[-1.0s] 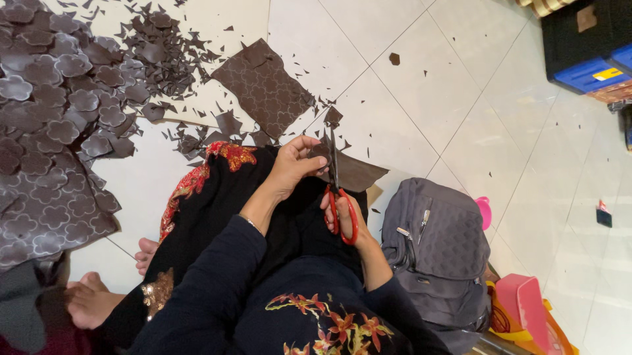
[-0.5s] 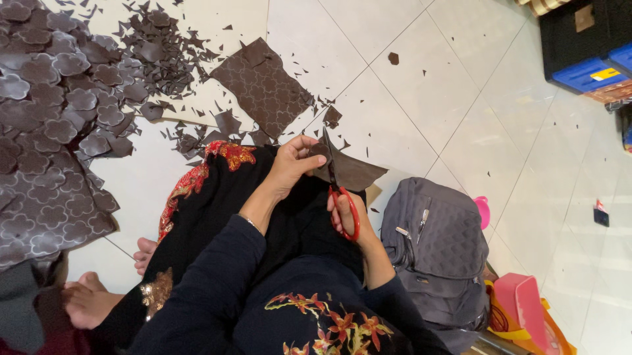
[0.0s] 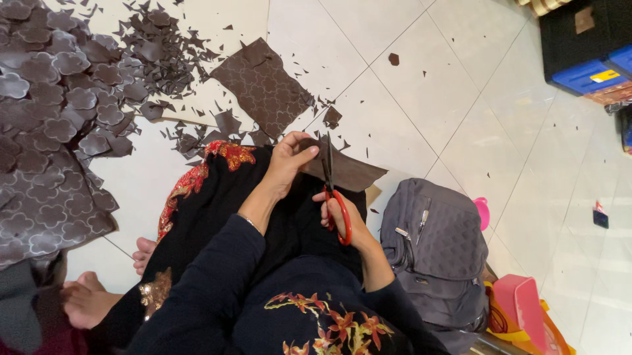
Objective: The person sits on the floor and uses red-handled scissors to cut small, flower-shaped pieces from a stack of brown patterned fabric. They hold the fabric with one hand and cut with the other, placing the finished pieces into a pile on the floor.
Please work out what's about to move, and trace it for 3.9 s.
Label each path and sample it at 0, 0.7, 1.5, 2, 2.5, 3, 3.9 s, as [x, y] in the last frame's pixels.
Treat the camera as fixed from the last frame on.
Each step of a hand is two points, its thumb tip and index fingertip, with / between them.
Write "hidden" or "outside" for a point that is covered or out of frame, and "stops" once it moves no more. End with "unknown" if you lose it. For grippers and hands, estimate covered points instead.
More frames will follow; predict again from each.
red-handled scissors: [331, 189] [331, 187] [337, 189] [337, 189] [335, 189] [335, 188] [320, 182]
left hand: [317, 147]/[312, 139] [319, 152]/[312, 144] [320, 156]/[312, 144] [323, 160]/[314, 148] [321, 161]/[314, 149] [322, 161]/[315, 152] [320, 154]/[321, 148]
right hand: [332, 197]/[319, 199] [330, 195]/[315, 195] [346, 199]/[329, 208] [345, 199]/[327, 206] [346, 196]/[319, 204] [353, 197]/[331, 210] [319, 205]/[327, 194]

